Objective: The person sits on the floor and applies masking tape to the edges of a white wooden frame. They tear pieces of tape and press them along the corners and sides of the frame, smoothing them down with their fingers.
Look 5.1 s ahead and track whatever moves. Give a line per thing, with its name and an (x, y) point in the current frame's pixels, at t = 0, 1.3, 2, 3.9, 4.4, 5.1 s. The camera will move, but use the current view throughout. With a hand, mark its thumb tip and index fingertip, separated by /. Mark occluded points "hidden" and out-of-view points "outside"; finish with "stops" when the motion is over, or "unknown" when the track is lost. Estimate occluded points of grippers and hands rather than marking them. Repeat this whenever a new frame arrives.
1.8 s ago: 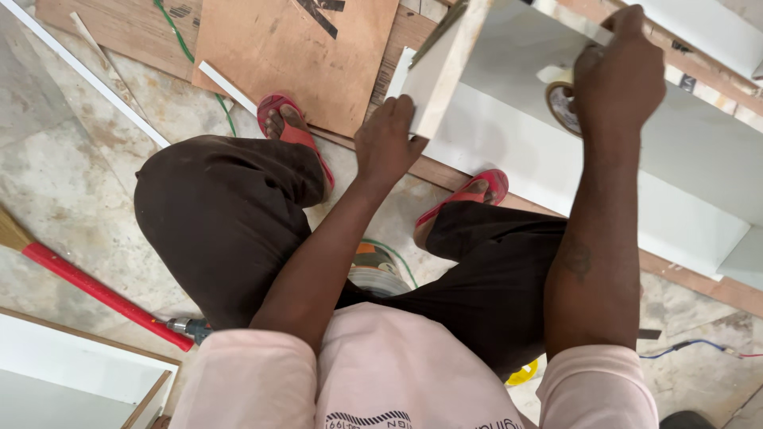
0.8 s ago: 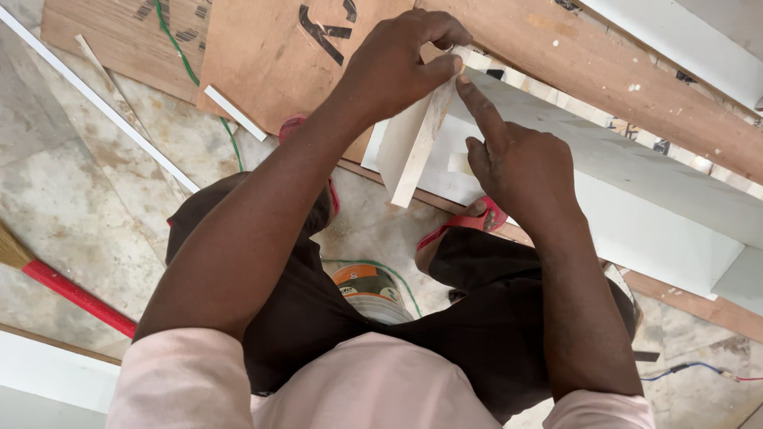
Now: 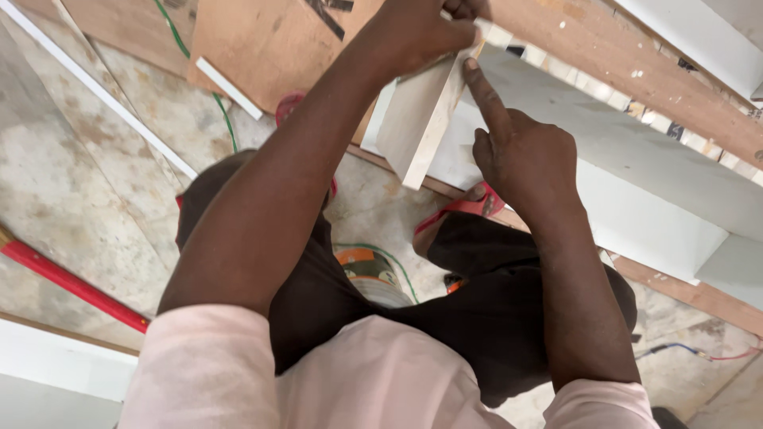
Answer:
roll of masking tape: hidden hidden hidden (475, 176) (500, 167) (472, 173)
left hand: (472, 35)/(477, 21) (494, 29)/(498, 17) (490, 15)/(490, 21) unknown
right hand: (483, 136)/(472, 67) (509, 123)/(482, 62) (503, 120)/(483, 57) (467, 165)/(484, 163) (503, 133)/(518, 80) (474, 145)/(467, 94)

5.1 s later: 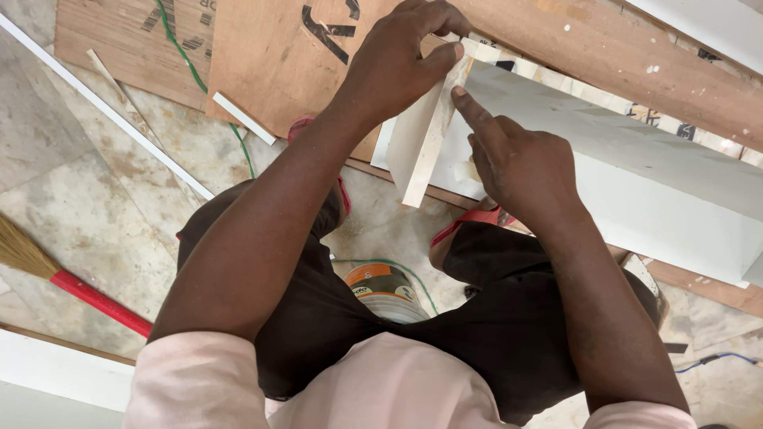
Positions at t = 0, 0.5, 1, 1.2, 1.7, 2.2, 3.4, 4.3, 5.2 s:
roll of masking tape: (472, 170) (465, 167) hidden hidden hidden hidden (487, 124) (483, 144) (484, 199)
left hand: (458, 52)/(459, 30) (463, 43)/(457, 40) (463, 34)/(444, 39) (458, 23)/(438, 39) (447, 15)/(444, 24) (449, 47)/(444, 23) (430, 129)/(412, 94) (421, 52)/(424, 39) (428, 53)/(414, 77)
right hand: (473, 142)/(459, 92) (476, 140)/(448, 88) (474, 142)/(444, 88) (475, 143)/(445, 86) (475, 141)/(445, 84) (477, 141)/(447, 77) (499, 84)/(471, 24) (478, 96)/(480, 24) (468, 156)/(480, 175)

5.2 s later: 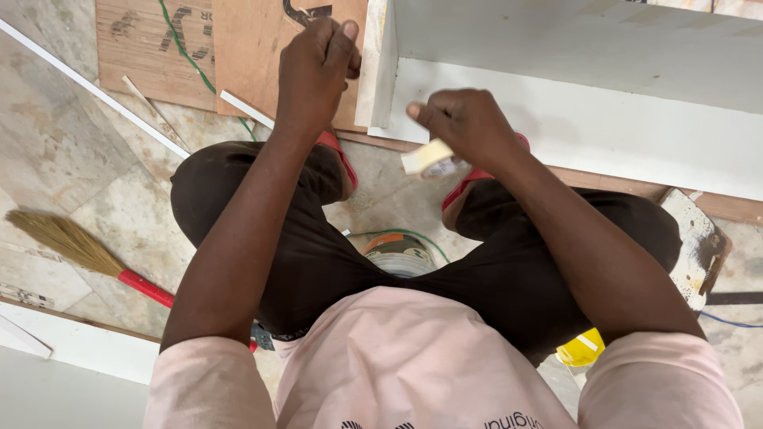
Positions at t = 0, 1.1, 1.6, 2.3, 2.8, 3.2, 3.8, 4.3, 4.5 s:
roll of masking tape: (436, 160) (476, 73) (492, 103) (496, 79) (494, 77) stops
left hand: (352, 29)/(350, 55) (454, 37)/(429, 46) (429, 40)/(410, 55) (419, 43)/(408, 58) (418, 45)/(410, 58) stops
right hand: (412, 120)/(431, 138) (472, 67)/(496, 29) (482, 95)/(482, 70) (476, 83)/(475, 67) (478, 85)/(474, 67) (478, 87)/(473, 67) (478, 90)/(471, 68) stops

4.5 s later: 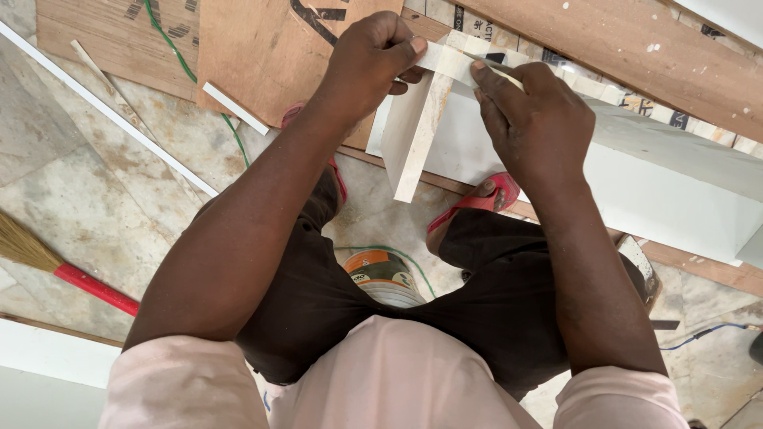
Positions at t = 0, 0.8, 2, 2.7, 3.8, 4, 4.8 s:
roll of masking tape: (504, 85) (463, 76) (443, 76) (435, 86) (419, 116) (411, 114) (439, 96)
left hand: (421, 42)/(415, 55) (418, 36)/(410, 49) (424, 54)/(395, 17) (419, 37)/(390, 11) (403, 38)/(388, 8) (398, 29)/(385, 2) (392, 32)/(403, 28)
right hand: (484, 95)/(480, 73) (446, 94)/(440, 52) (432, 97)/(425, 74) (442, 64)/(430, 53) (424, 60)/(415, 66) (421, 64)/(415, 63) (413, 118)/(437, 87)

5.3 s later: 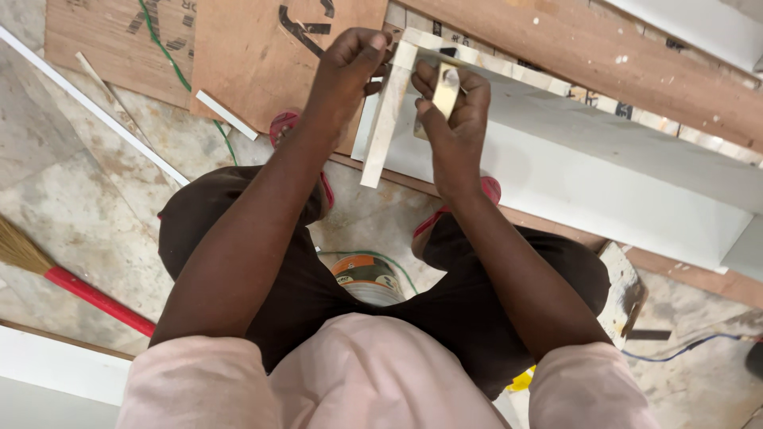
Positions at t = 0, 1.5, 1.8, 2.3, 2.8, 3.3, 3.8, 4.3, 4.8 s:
roll of masking tape: (439, 101) (440, 110) (453, 94) (431, 97) (430, 100) (437, 74) (462, 63) (445, 64) (424, 74)
left hand: (382, 42)/(389, 44) (390, 34)/(387, 24) (397, 53)/(392, 23) (401, 66)/(410, 23) (402, 75)/(410, 38) (409, 40)/(399, 11) (405, 59)/(384, 25) (399, 70)/(381, 55) (389, 63)/(382, 66)
right hand: (421, 108)/(446, 75) (455, 91)/(453, 67) (441, 100)/(460, 61) (415, 118)/(440, 73) (411, 123)/(439, 77) (428, 86)/(454, 41) (480, 38)/(467, 19) (428, 61)/(447, 25) (403, 73)/(424, 35)

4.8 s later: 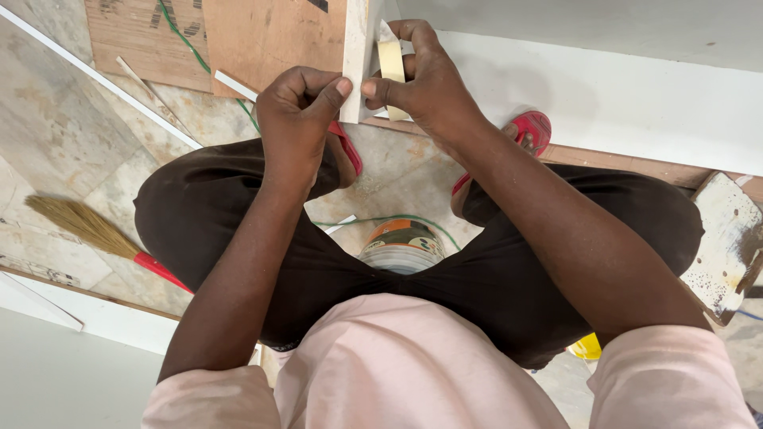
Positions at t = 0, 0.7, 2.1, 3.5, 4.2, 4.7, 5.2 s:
roll of masking tape: (392, 79) (392, 85) (391, 86) (386, 95) (380, 93) (404, 90) (401, 89)
left hand: (345, 82)/(342, 86) (346, 90)/(343, 94) (365, 17)/(344, 6) (371, 76)/(355, 36) (352, 75)/(342, 51) (307, 57)/(299, 68) (327, 68)/(301, 56)
right hand: (363, 88)/(387, 33) (363, 96)/(388, 38) (361, 102)/(391, 43) (373, 116)/(363, 57) (371, 90)/(389, 57) (386, 85)/(396, 55) (385, 79)/(382, 78)

